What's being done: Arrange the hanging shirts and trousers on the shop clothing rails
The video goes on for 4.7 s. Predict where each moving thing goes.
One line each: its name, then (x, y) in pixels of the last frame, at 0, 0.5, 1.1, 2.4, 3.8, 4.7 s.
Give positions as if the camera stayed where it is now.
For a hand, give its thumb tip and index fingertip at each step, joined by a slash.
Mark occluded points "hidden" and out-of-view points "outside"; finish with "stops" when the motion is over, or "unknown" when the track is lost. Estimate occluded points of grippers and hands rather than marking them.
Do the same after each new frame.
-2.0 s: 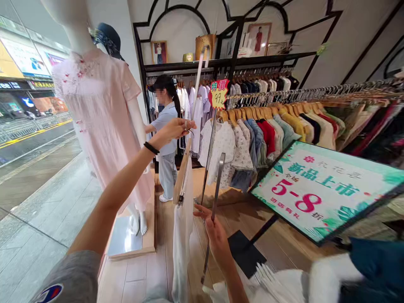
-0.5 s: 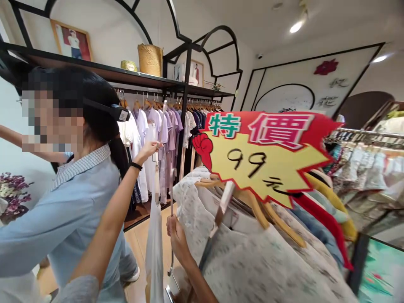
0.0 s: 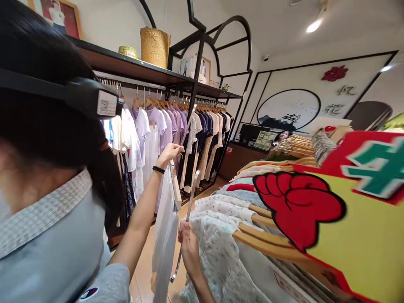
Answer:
white trousers on pale wooden clip hanger: (167, 221) (175, 192) (174, 167) (187, 157) (179, 158) (175, 156)
long metal S-hook: (188, 126) (195, 123) (190, 126) (189, 124) (175, 126) (164, 120)
long metal S-hook: (186, 226) (195, 183) (200, 155) (189, 144) hidden (180, 134)
left hand: (186, 147)/(184, 153) (189, 140)/(189, 146) (186, 141)/(185, 144) (187, 140)/(186, 141) (179, 140)/(177, 142) (173, 135)/(169, 139)

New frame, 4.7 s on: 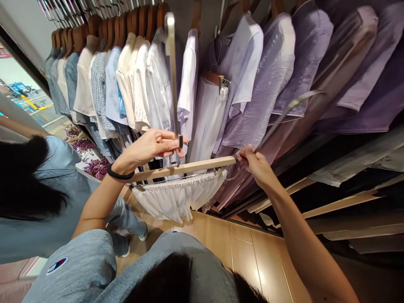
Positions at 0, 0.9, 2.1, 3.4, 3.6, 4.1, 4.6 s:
white trousers on pale wooden clip hanger: (180, 194) (181, 197) (177, 202) (178, 199) (177, 199) (194, 194) (208, 198)
long metal S-hook: (173, 80) (197, 74) (184, 96) (254, 95) (255, 127) (259, 140) hidden
long metal S-hook: (271, 130) (247, 136) (257, 102) (269, 92) (262, 137) (244, 166) (250, 164)
left hand: (186, 143)/(188, 146) (203, 141)/(198, 143) (206, 145)/(201, 146) (202, 147)/(201, 140) (207, 139)/(209, 137) (233, 128)/(239, 124) (253, 122)/(245, 115)
right hand: (245, 144)/(240, 159) (234, 140)/(222, 146) (227, 116)/(212, 123) (230, 123)/(228, 131) (240, 143)/(237, 148) (220, 163)/(234, 172) (229, 160)/(243, 169)

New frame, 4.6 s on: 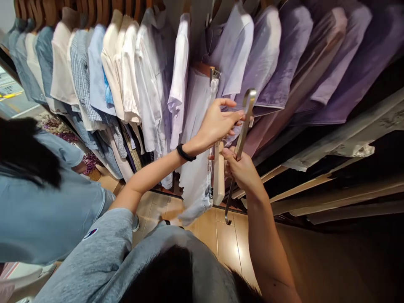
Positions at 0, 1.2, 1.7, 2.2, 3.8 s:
white trousers on pale wooden clip hanger: (201, 185) (237, 201) (244, 207) (250, 204) (211, 126)
long metal S-hook: (239, 151) (325, 167) (323, 165) (326, 169) outside
white trousers on brown clip hanger: (197, 105) hidden hidden (189, 138) (193, 115)
right hand: (221, 148)/(232, 157) (273, 182)/(279, 195) (276, 181)/(277, 192) (276, 185)/(275, 197) (242, 15)/(243, 42)

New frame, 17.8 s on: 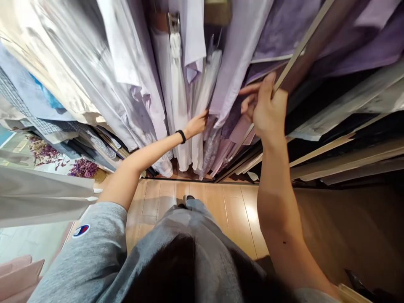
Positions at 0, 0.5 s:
white trousers on pale wooden clip hanger: (201, 105) (189, 145)
long metal S-hook: (294, 59) (260, 100)
left hand: (202, 126)/(209, 127) (197, 131)/(199, 129)
right hand: (270, 69)/(238, 94) (259, 97)/(249, 107)

